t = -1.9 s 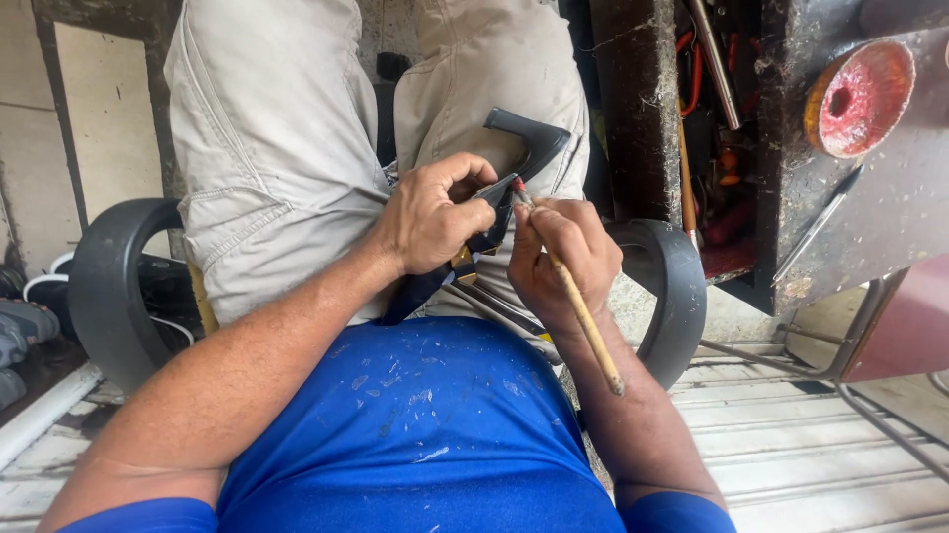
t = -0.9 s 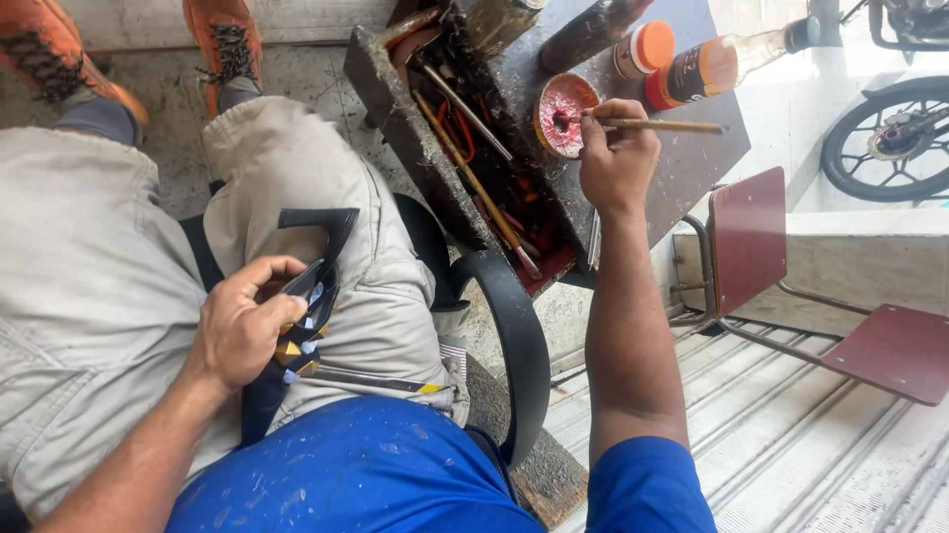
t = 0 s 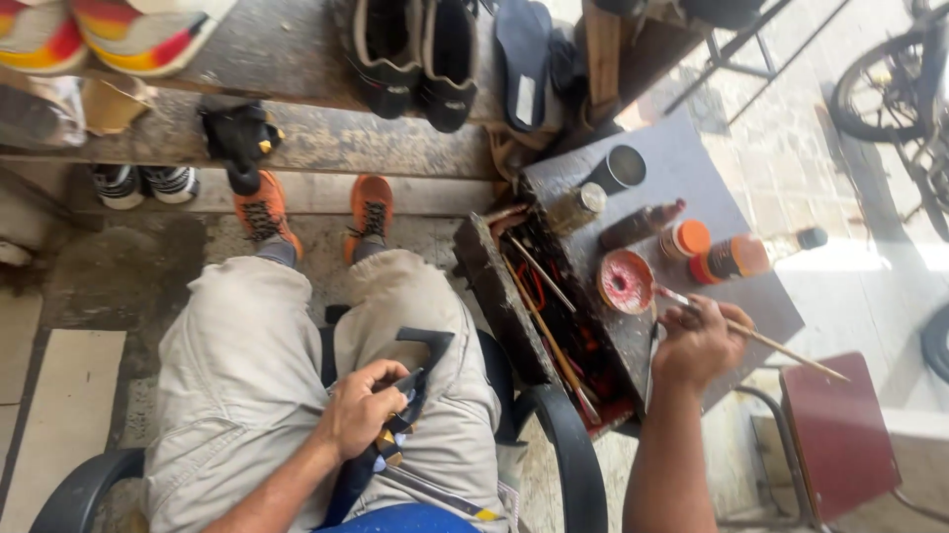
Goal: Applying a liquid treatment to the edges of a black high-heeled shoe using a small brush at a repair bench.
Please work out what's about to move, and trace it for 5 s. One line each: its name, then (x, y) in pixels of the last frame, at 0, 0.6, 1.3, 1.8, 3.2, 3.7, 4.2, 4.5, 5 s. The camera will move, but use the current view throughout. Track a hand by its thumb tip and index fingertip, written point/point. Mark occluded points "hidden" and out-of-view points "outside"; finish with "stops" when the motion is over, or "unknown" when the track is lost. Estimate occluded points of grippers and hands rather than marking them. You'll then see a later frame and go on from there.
black high-heeled shoe: (393, 415) (389, 408) (390, 406) (393, 409) hidden hidden (341, 410) (318, 416) (320, 410)
small wooden-handled brush: (752, 335) (557, 408) (493, 417) (511, 368) (680, 350) stops
right hand: (706, 305)/(719, 311) (469, 392)/(486, 389) (422, 384)/(424, 389) (433, 375)/(440, 373) (674, 361)/(694, 352) (405, 460)/(396, 416) (352, 480)/(343, 437) (376, 433)/(370, 415) (362, 391)/(353, 392)

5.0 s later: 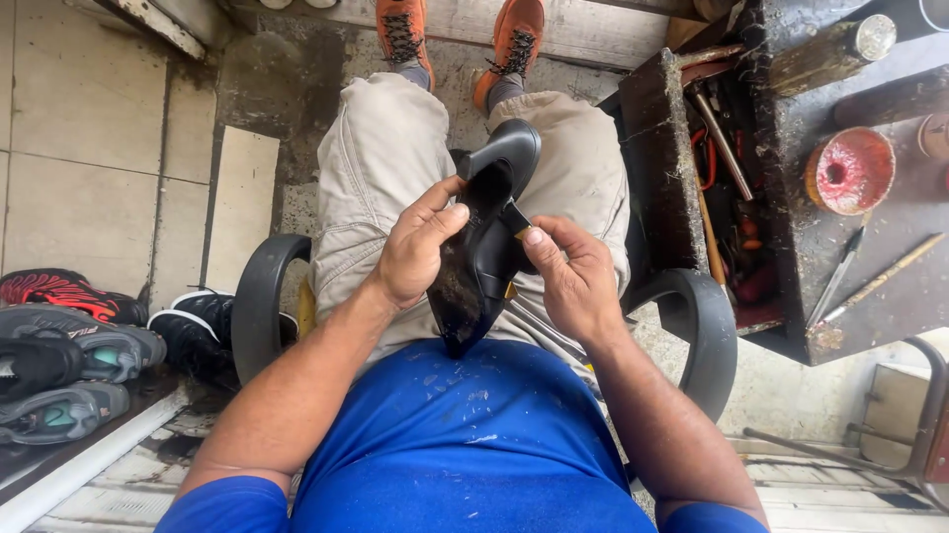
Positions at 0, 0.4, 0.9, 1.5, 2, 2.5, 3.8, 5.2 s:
black high-heeled shoe: (482, 240) (504, 247) (508, 249) (514, 250) (515, 255) (508, 250) (485, 262) (465, 174)
left hand: (465, 208)/(478, 175) (488, 222)/(500, 187) (497, 232)/(502, 188) (504, 241)/(510, 192) (504, 246)/(509, 197) (495, 228)/(501, 193) (503, 237)/(508, 200) (444, 106)/(434, 105)
right hand: (530, 230)/(518, 230) (543, 222)/(528, 236) (542, 224)/(535, 245) (549, 228)/(544, 251) (553, 227)/(545, 257) (555, 241)/(533, 248) (524, 245)/(517, 263) (504, 278)/(493, 253)

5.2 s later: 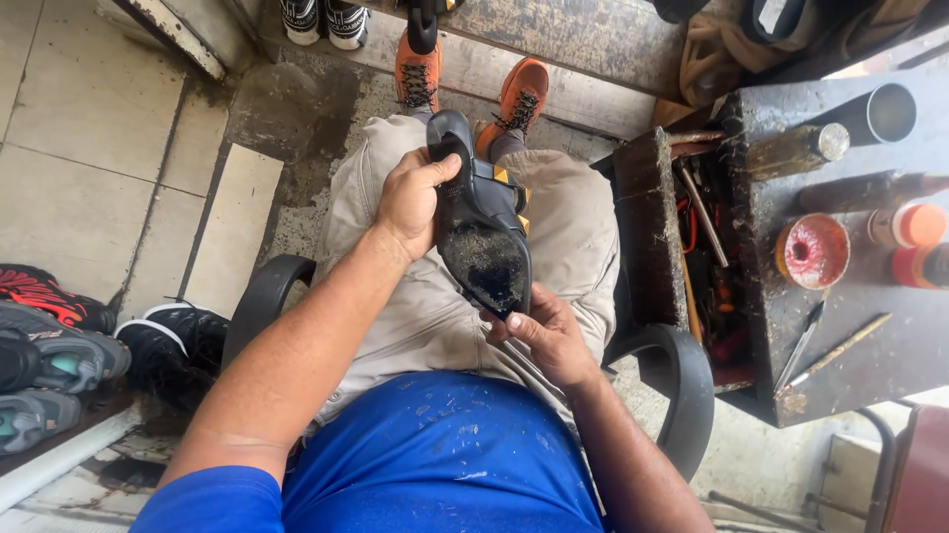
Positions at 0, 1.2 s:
black high-heeled shoe: (477, 219) (551, 45)
left hand: (463, 156)/(453, 154) (437, 238)/(416, 174)
right hand: (508, 318)/(498, 294) (535, 116)/(555, 82)

